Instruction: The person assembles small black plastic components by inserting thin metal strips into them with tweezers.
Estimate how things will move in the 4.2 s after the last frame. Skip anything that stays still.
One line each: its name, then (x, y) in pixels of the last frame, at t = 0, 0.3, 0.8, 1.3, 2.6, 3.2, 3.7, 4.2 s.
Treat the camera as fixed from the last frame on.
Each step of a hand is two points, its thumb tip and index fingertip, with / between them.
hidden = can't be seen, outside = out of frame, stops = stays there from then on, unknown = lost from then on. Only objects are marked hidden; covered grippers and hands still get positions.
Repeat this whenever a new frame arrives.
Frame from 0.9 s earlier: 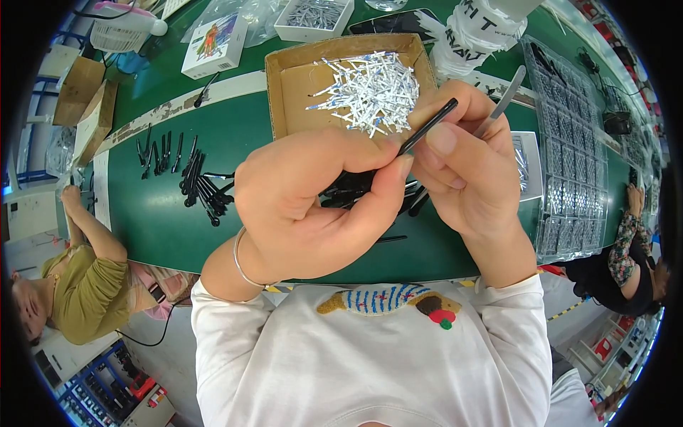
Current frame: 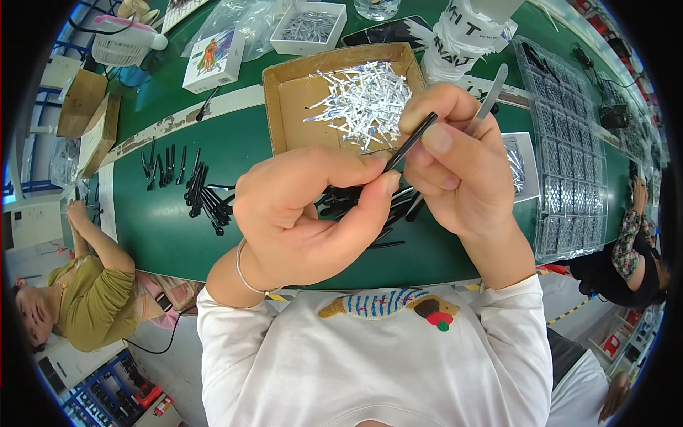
black plastic eyeglass temple piece: (399, 155) (402, 163) (403, 158) (393, 135) (377, 171) (386, 177) (377, 188) (343, 141)
metal tweezers: (479, 116) (491, 120) (508, 129) (485, 136) (473, 227) (476, 240) (493, 231) (528, 179)
left hand: (384, 182)/(368, 170) (386, 184)/(373, 174) (383, 170)/(378, 158) (384, 153)/(391, 126) (349, 179)/(359, 151) (351, 180)/(368, 159) (361, 181)/(373, 165) (293, 131)/(319, 106)
right hand: (424, 132)/(422, 124) (438, 137)/(438, 125) (428, 140)/(429, 132) (413, 137)/(402, 119) (455, 231)/(455, 215) (462, 243)/(464, 227) (472, 252)/(478, 231) (472, 153)/(448, 136)

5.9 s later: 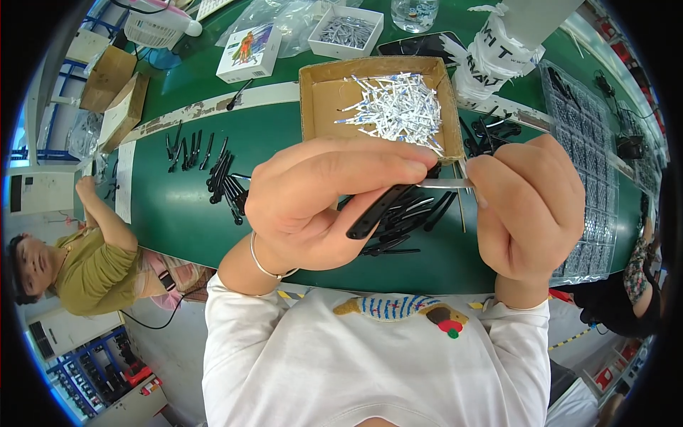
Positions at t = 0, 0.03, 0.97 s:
black plastic eyeglass temple piece: (393, 196) (391, 195) (414, 213)
metal tweezers: (470, 184) (468, 183) (462, 199)
left hand: (400, 190)/(403, 166) (399, 188)/(402, 164) (400, 185)/(415, 175)
right hand: (484, 185)/(481, 164) (485, 185)/(482, 162) (474, 212)/(479, 183)

